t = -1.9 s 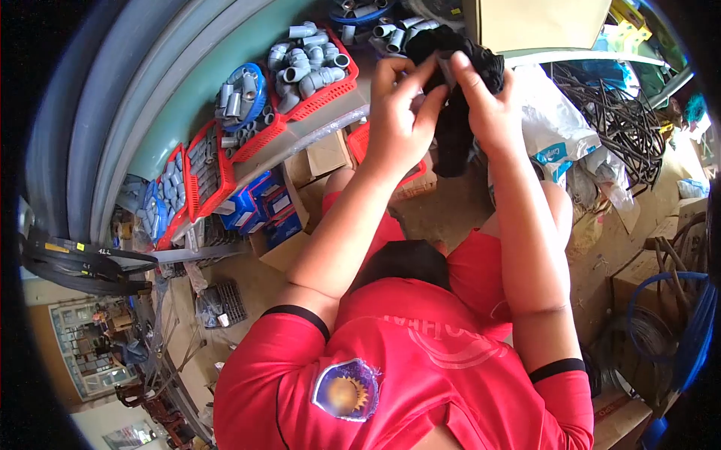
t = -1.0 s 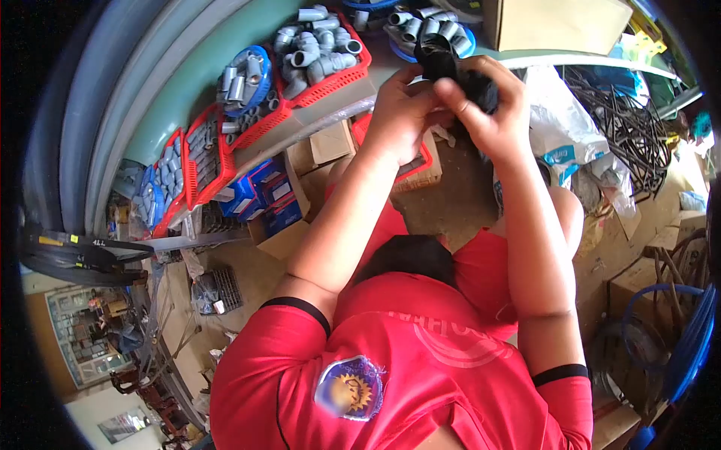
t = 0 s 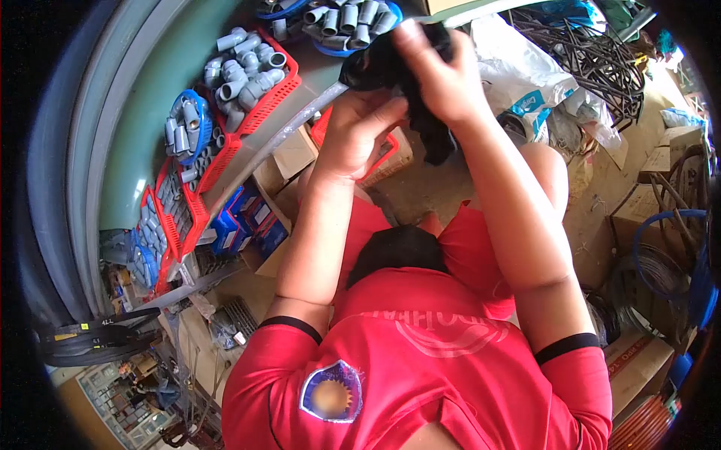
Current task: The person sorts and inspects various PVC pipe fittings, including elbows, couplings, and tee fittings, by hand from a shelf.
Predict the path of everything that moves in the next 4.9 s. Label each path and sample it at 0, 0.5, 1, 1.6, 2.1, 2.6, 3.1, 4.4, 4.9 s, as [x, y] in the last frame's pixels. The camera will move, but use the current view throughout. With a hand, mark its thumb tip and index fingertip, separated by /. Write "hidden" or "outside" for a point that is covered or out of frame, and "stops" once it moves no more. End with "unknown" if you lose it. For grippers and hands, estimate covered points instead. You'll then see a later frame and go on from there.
black cloth: [406, 77] [523, 81] [519, 87] [511, 87] [493, 80] [434, 40] [448, 43] [333, 94] [393, 62]
gray PVC coupling: hidden hidden hidden hidden hidden hidden hidden [308, 135] [352, 94]
left hand: [402, 99]/[412, 87] [364, 124]/[362, 115] [358, 129]/[354, 119] [361, 131]/[361, 122] [355, 129]/[361, 119] [360, 162]/[369, 145] [165, 202]/[165, 187] [310, 130]/[308, 102] [361, 102]/[357, 87]
right hand: [397, 29]/[397, 45] [590, 26]/[560, 4] [580, 28]/[551, 14] [566, 23]/[538, 12] [547, 8]/[523, 2] outside [483, 13]/outside [319, 109]/[309, 73] [363, 86]/[369, 46]

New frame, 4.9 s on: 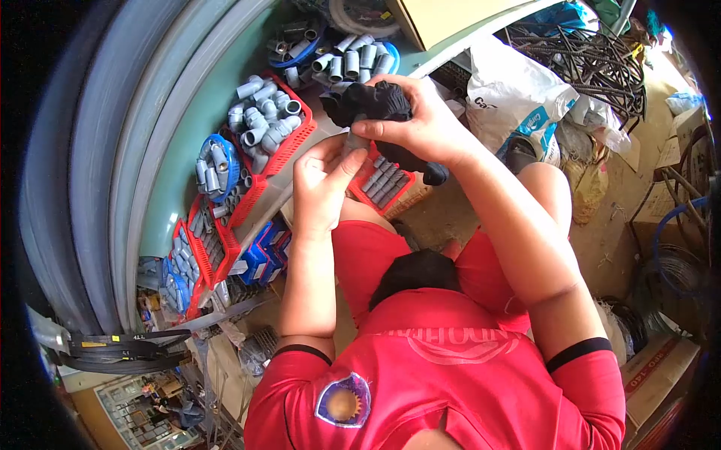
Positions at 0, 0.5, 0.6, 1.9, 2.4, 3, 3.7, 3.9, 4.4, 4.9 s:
black cloth: [383, 112] [399, 143] [397, 143] [357, 106] [412, 112] [383, 107] [382, 121] [385, 105] [377, 105] [394, 113]
gray PVC coupling: [354, 143] [354, 150] [353, 150] hidden [383, 143] [391, 164] [381, 157] [378, 155] [369, 135] [360, 116]
left hand: [362, 149]/[359, 135] [368, 150]/[354, 132] [367, 150]/[352, 133] [356, 139]/[358, 125] [355, 146]/[394, 154] [371, 154]/[399, 185] [344, 119]/[379, 111] [357, 125]/[381, 169] [363, 131]/[359, 107] [389, 123]/[372, 87]
right hand: [359, 137]/[363, 99] [360, 119]/[380, 103] [360, 119]/[379, 107] [347, 116]/[351, 77] [402, 57]/[387, 58] [408, 142]/[365, 93] [356, 118]/[354, 90] [365, 118]/[355, 96] [353, 116]/[363, 83] [377, 85]/[373, 109]

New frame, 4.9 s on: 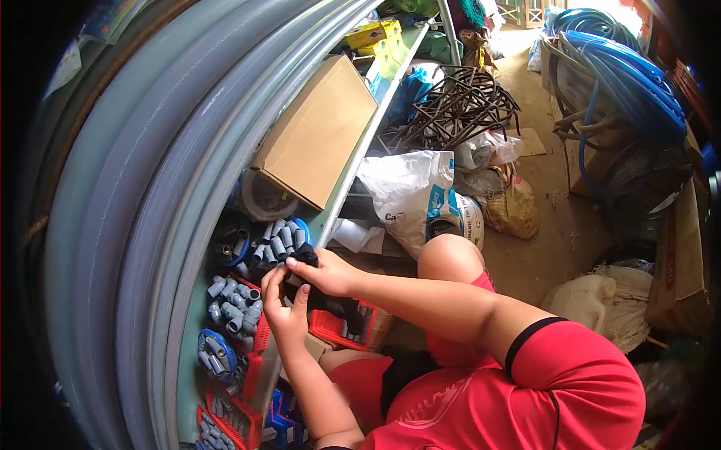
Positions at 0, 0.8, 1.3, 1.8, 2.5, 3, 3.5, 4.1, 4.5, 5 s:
black cloth: [310, 276] [333, 319] [297, 287] [330, 267] [316, 273] [342, 231] [326, 279] [337, 288] [335, 285] [345, 243]
gray PVC coupling: [291, 288] hidden hidden [311, 286] [334, 304] [320, 311] [309, 299] [310, 296] [316, 301] [324, 320]
left hand: [307, 285]/[288, 267] [300, 333]/[280, 293] [260, 278]/[263, 276] [324, 280]/[301, 267] [318, 302]/[345, 301] [315, 316]/[323, 308] [318, 301]/[302, 284] [316, 302]/[303, 287] [322, 302]/[312, 290] [325, 325]/[319, 320]
right hand: [290, 265]/[298, 279] [313, 319]/[298, 320] [293, 311]/[292, 277] [315, 228]/[320, 252] [306, 248]/[310, 248] [345, 190]/[334, 201] [305, 284]/[309, 269] [315, 289]/[325, 274] [314, 286]/[327, 269] [322, 237]/[337, 221]

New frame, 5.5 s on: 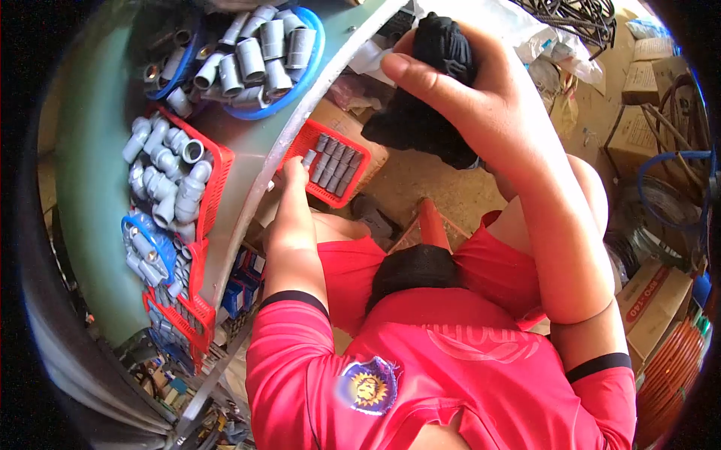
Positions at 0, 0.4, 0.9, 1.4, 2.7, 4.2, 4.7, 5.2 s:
black cloth: [428, 96] [419, 88] [417, 85] [317, 88] [228, 359] [329, 243] [409, 154] [332, 188]
gray PVC coupling: hidden hidden hidden hidden hidden hidden [267, 236] [344, 234]
left hand: [304, 166]/[300, 158] [312, 166]/[308, 156] [316, 162]/[313, 143] [331, 188]/[329, 166] [246, 292]/[235, 265] [370, 219]/[350, 188] [283, 251]/[240, 224] [352, 232]/[338, 220]
right hand: [394, 73]/[415, 60] [381, 74]/[407, 64] [380, 71]/[407, 64] [300, 38]/[299, 48] [257, 383]/[190, 315] [308, 217]/[320, 177] [547, 88]/outside [399, 127]/[363, 157]

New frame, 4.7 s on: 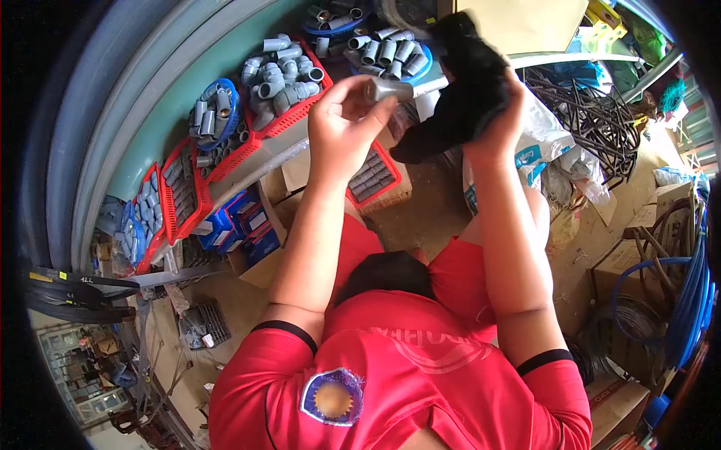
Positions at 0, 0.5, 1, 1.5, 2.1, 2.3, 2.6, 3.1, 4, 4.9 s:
black cloth: [464, 90] [431, 88] [479, 86] [486, 104] [550, 131] [557, 132] [552, 124] [544, 122] [540, 123] [427, 75]
gray PVC coupling: [390, 91] [422, 111] [473, 107] [449, 93] [354, 139] [360, 146] stops
left hand: [391, 101]/[381, 80] [422, 118]/[430, 96] [472, 121]/[471, 109] [433, 84]/[439, 83] [361, 141]/[359, 134] [364, 148]/[360, 140] [367, 150]/[363, 142] [366, 148]/[363, 142] [367, 151]/[367, 142] [344, 180]/[362, 167]
right hand: [512, 74]/[482, 43] [468, 70]/[445, 90] [514, 84]/[476, 64] [521, 79]/[489, 66] [591, 103]/[573, 82] [585, 114]/[570, 100] [576, 106]/[557, 95] [561, 105]/[541, 95] [572, 99]/[546, 83] [470, 49]/[431, 42]

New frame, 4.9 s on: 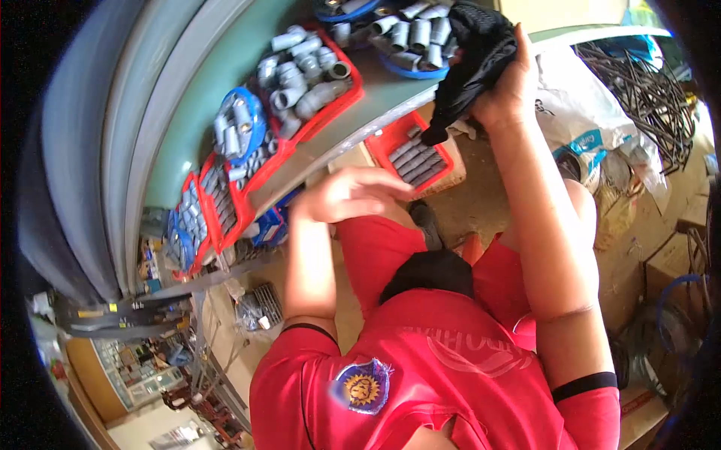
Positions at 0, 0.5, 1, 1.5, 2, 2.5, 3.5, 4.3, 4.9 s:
black cloth: [473, 65] [499, 68] [496, 47] [296, 175] [443, 134] [492, 101] [486, 124] [464, 142] [480, 152]
gray PVC coupling: hidden hidden [203, 183] [255, 172] [434, 157] hidden hidden [441, 95] [457, 107]
left hand: [384, 208]/[405, 187] [214, 193]/[208, 177] [208, 187]/[198, 183] [302, 167]/[318, 129] [444, 161]/[450, 132] [473, 111]/[482, 62] [457, 107]/[453, 53] [438, 119]/[423, 81] [471, 143]/[444, 86]
right hand: [524, 30]/[472, 22] [543, 33]/[500, 23] [543, 30]/[496, 4] [312, 218]/[282, 136] [432, 74]/[444, 82] [498, 67]/[484, 49] [474, 68]/[465, 61] [490, 77]/[445, 76] [522, 70]/[455, 68]

